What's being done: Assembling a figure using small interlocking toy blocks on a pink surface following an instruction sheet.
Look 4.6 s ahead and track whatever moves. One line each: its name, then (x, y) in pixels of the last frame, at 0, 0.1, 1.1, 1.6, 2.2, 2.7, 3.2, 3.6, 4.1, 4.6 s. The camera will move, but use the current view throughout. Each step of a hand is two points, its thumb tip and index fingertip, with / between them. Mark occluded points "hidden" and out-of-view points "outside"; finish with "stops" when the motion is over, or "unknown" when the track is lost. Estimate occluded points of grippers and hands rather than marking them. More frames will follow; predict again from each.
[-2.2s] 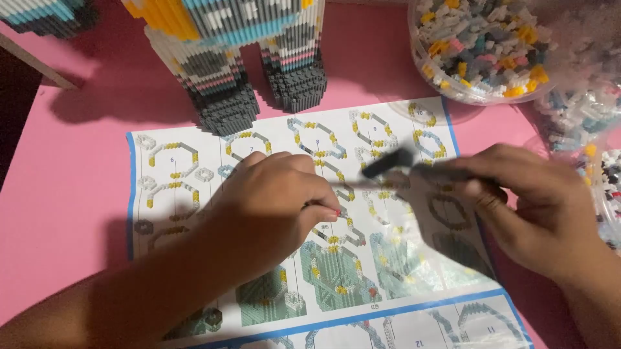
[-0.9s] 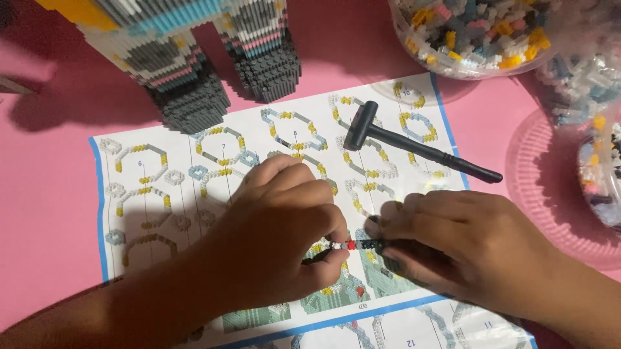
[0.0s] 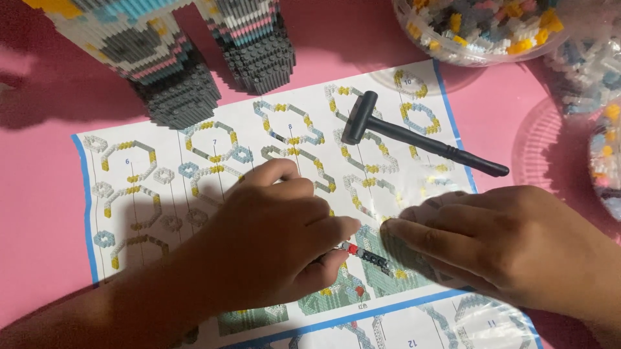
strip of black, red and white blocks: (357, 251) (357, 251) (358, 246) (347, 248) (347, 257) (351, 254) (345, 258) (350, 258) (363, 258) (356, 256)
left hand: (336, 243)/(346, 234) (334, 246)/(334, 236) (344, 259)/(332, 239) (334, 253)/(322, 247) (349, 279)/(338, 253) (343, 270)/(333, 255) (336, 255)/(324, 258) (343, 277)/(329, 253) (357, 268)/(342, 255) (359, 268)/(347, 261)
right hand: (411, 256)/(397, 227) (406, 252)/(397, 226) (428, 249)/(429, 220) unknown

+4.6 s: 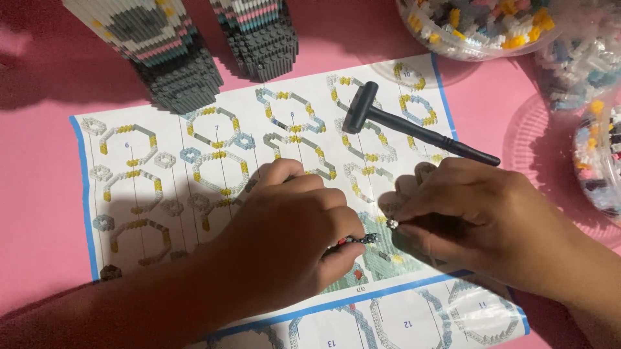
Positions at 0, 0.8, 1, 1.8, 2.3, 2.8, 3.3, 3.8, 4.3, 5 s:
small black toy hammer: (419, 132) (419, 132) (419, 132) (419, 132) (425, 134) (449, 140) (429, 149) (423, 150) (420, 150) (422, 136)
strip of black, red and white blocks: (354, 239) (347, 239) (347, 239) (346, 239) (319, 172) (313, 168) (314, 168) (313, 169) (315, 169) (325, 178)
tiny white block: (392, 224) (379, 238) (379, 238) (375, 240) (334, 171) hidden hidden hidden hidden hidden
left hand: (357, 251)/(345, 245) (359, 247)/(341, 251) (358, 249)/(343, 251) (360, 248)/(345, 247) (309, 174)/(309, 186) (302, 167)/(307, 180) (309, 171)/(310, 181) (307, 171)/(308, 181) (306, 170)/(308, 182) (328, 186)/(341, 178)
right hand: (402, 239)/(392, 212) (391, 251)/(387, 241) (391, 254)/(387, 239) (388, 248)/(387, 234) (443, 150)/(441, 122) (465, 146)/(454, 131) (447, 157)/(435, 141) (444, 155)/(431, 136) (438, 162)/(430, 141) (443, 151)/(436, 128)

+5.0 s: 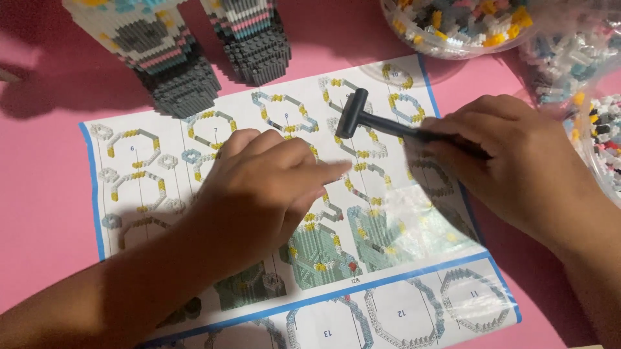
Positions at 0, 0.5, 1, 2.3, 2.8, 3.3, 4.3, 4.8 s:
strip of black, red and white blocks: (321, 174) (329, 181) (333, 184) (315, 198) (325, 217) (331, 218) (334, 222) (335, 221)
tiny white block: hidden (344, 178) hidden (343, 199) (353, 219) (355, 219) (360, 221) (366, 219)
tiny yellow block: hidden hidden hidden hidden hidden hidden (394, 209) (374, 218)
left hand: (323, 182)/(335, 173) (301, 182)/(326, 205) (311, 191)/(333, 180) (324, 204)/(333, 200) (332, 218)/(342, 220) (329, 217)/(341, 217) (348, 231)/(346, 225) (349, 228)/(349, 227)
right hand: (434, 146)/(426, 124) (434, 156)/(423, 127) outside (532, 155)/(526, 138) (429, 233)/(414, 207) (428, 220)/(426, 216) (400, 223)/(383, 199) (380, 226)/(374, 218)

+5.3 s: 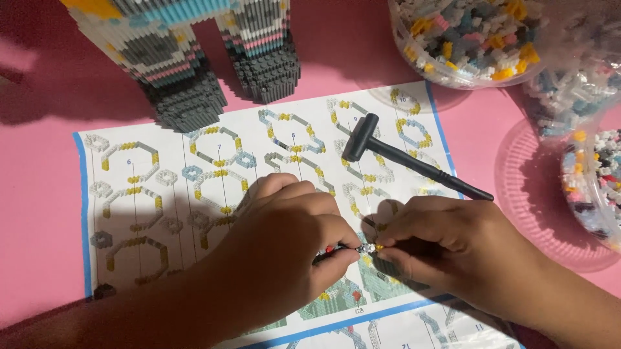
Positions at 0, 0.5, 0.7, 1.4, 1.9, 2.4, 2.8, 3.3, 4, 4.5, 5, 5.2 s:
small black toy hammer: (415, 164) (415, 164) (415, 164) (421, 164) (418, 190) (424, 183) (415, 163) (405, 170) stops
strip of black, red and white blocks: (338, 248) (336, 247) (336, 247) (318, 220) (306, 207) (310, 208) (321, 222) (344, 251) (338, 258) (334, 256) stops
tiny white block: (370, 248) (368, 247) (367, 247) (349, 219) hidden hidden hidden (372, 248) hidden hidden hidden hidden
tiny yellow block: (379, 247) (376, 247) (374, 247) (357, 219) (350, 214) (344, 210) (358, 225) (380, 248) (367, 263) stops
left hand: (353, 258)/(350, 256) (352, 254)/(348, 253) (353, 255)/(350, 252) (332, 228)/(323, 230) (317, 214)/(309, 219) (316, 217)/(310, 222) (333, 231)/(327, 232) (351, 274)/(349, 251) (349, 274)/(340, 262) (354, 274)/(351, 256) (350, 271)/(346, 256) (348, 271)/(346, 258)
right hand: (381, 258)/(376, 246) (382, 256)/(379, 244) (380, 256)/(378, 246) (436, 181)/(432, 152) (444, 195)/(425, 172) (442, 191)/(425, 169) (439, 174)/(432, 156) (418, 230)/(421, 213) (406, 289)/(375, 250) (485, 130)/(493, 103) (559, 16)/(517, 8) (518, 9)/(510, 17)

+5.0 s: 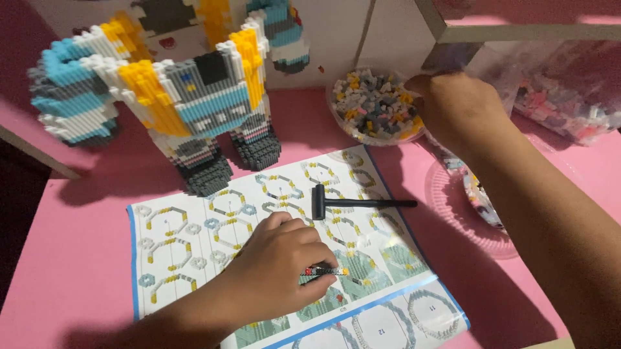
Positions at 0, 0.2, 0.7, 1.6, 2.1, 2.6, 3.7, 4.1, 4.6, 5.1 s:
longer yellow block: hidden hidden hidden (359, 230) (348, 250) (355, 233) (358, 228) (355, 227) hidden hidden
left hand: (335, 279)/(331, 270) (334, 279)/(331, 271) (333, 278)/(331, 270) (337, 275)/(331, 264) (331, 282)/(324, 272) (321, 281)/(319, 271) (321, 276)/(319, 272) (319, 281)/(318, 281) (326, 271)/(319, 273) (325, 275)/(318, 274)
right hand: (431, 100)/(410, 97) (412, 96)/(411, 100) (413, 94)/(420, 107) (363, 233)/(358, 225) (356, 265)/(339, 234) (361, 242)/(355, 231) (365, 242)/(353, 217) (362, 239)/(352, 219) (394, 126)/(403, 105) (497, 83)/(488, 57)

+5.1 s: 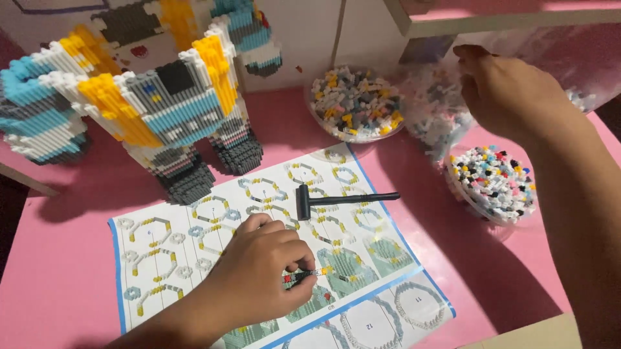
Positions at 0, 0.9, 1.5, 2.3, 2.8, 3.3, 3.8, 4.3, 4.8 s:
small yellow block: hidden hidden hidden hidden (340, 234) (343, 232) (346, 228) (343, 242) (325, 267)
left hand: (313, 276)/(305, 276) (312, 277)/(305, 277) (315, 278)/(306, 277) (315, 278)/(308, 279) (317, 283)/(310, 271) (305, 281)/(302, 276) (311, 288)/(308, 278) (307, 280)/(304, 291) (302, 279)/(295, 299)
right hand: (469, 75)/(460, 49) (452, 68)/(458, 78) (452, 78)/(448, 88) (449, 75)/(446, 63) (354, 236)/(340, 222) (353, 242)/(344, 228) (358, 241)/(340, 219) (352, 248)/(342, 236) (335, 272)/(328, 269)

